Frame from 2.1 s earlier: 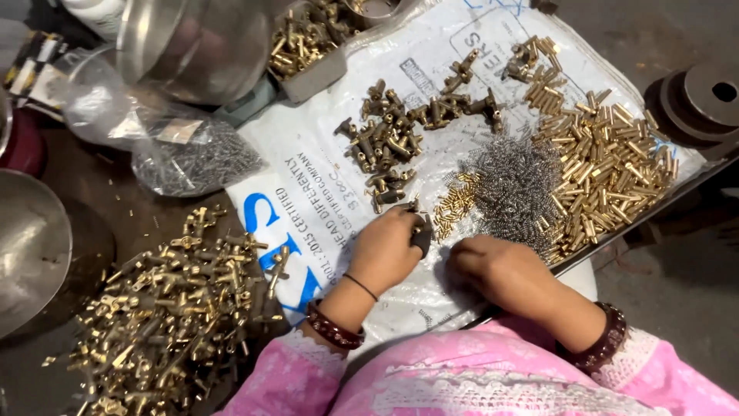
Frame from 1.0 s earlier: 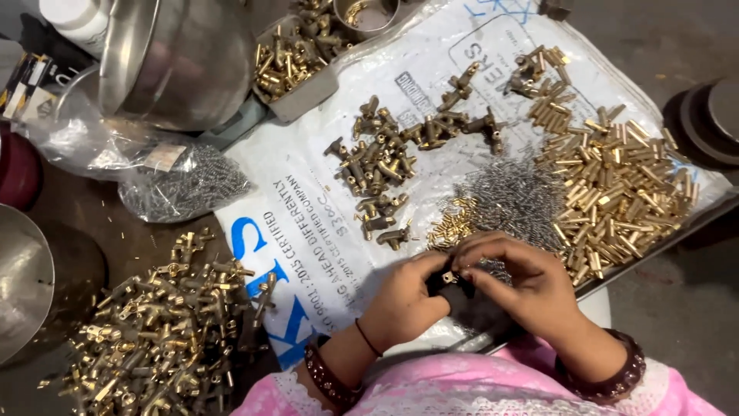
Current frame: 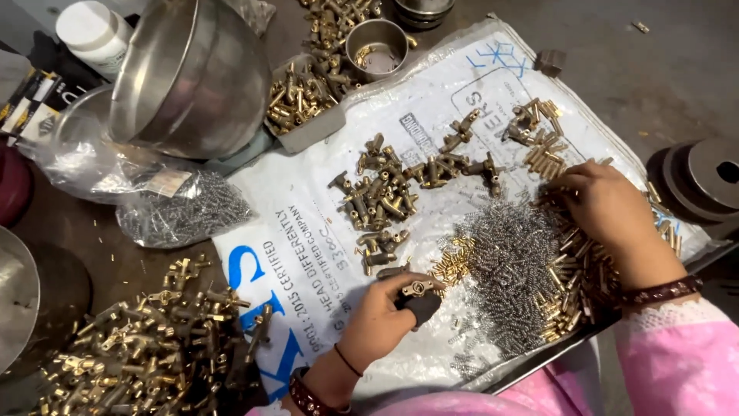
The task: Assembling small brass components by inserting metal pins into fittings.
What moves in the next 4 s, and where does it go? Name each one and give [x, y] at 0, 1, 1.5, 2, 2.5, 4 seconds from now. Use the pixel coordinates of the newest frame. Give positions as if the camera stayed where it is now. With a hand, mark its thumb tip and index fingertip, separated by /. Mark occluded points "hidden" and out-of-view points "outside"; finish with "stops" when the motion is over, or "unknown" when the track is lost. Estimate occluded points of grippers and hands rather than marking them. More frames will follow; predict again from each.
brass T-shaped fitting: [418, 288] [402, 296] [403, 300] [391, 318] [382, 305] hidden
left hand: [431, 302]/[441, 284] [409, 312]/[416, 290] [401, 323]/[420, 300] [399, 301]/[410, 322] [381, 269]/[397, 308] [381, 321]/[412, 309]
right hand: [564, 199]/[551, 184] [441, 285]/[433, 274] [427, 293]/[420, 283] [422, 301]/[416, 287] [419, 293]/[418, 281] [413, 240]/[411, 230]

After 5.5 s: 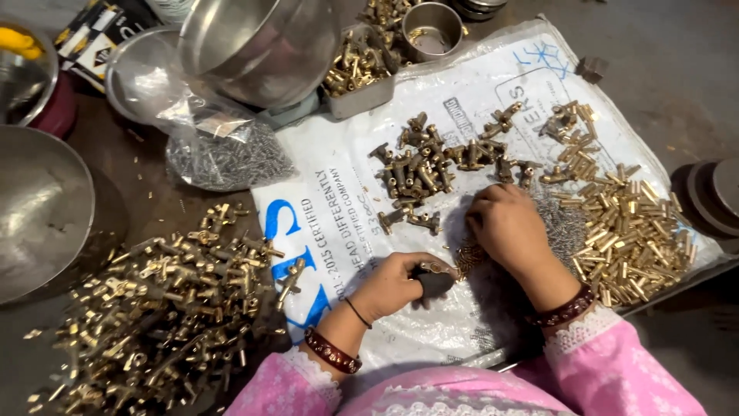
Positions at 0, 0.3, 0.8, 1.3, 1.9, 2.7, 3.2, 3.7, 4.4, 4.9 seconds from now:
left hand: [430, 285]/[452, 272] [432, 290]/[457, 274] [434, 287]/[458, 273] [442, 276]/[456, 258] [429, 287]/[446, 269] [448, 281]/[459, 269] [432, 288]/[458, 270] [439, 284]/[461, 270] [431, 286]/[459, 269] [428, 290]/[446, 269]
right hand: [471, 220]/[472, 212] [476, 228]/[484, 218] [469, 240]/[461, 229] [478, 258]/[468, 245] [452, 268]/[449, 263] [583, 188]/[589, 181] [619, 177]/[619, 172] [561, 202]/[562, 186] [564, 197]/[558, 188] [461, 260]/[451, 257]

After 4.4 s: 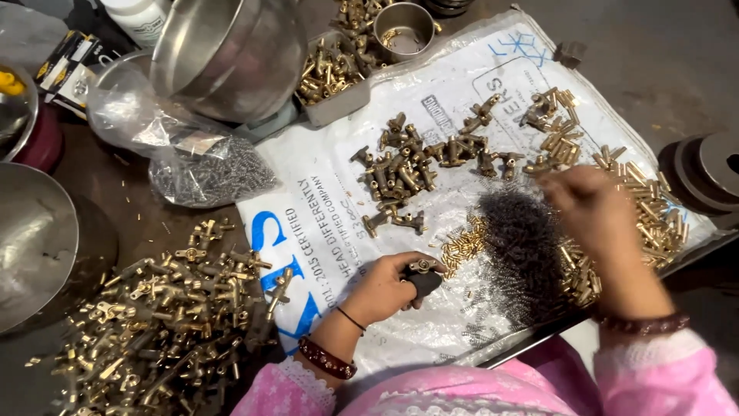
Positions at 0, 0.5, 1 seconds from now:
brass T-shaped fitting: [421, 267] [422, 271] [401, 278]
left hand: [417, 285]/[443, 267] [415, 290]/[433, 267] [411, 247]/[424, 269]
right hand: [541, 187]/[535, 179] [443, 258]/[434, 256] [458, 233]/[455, 222]

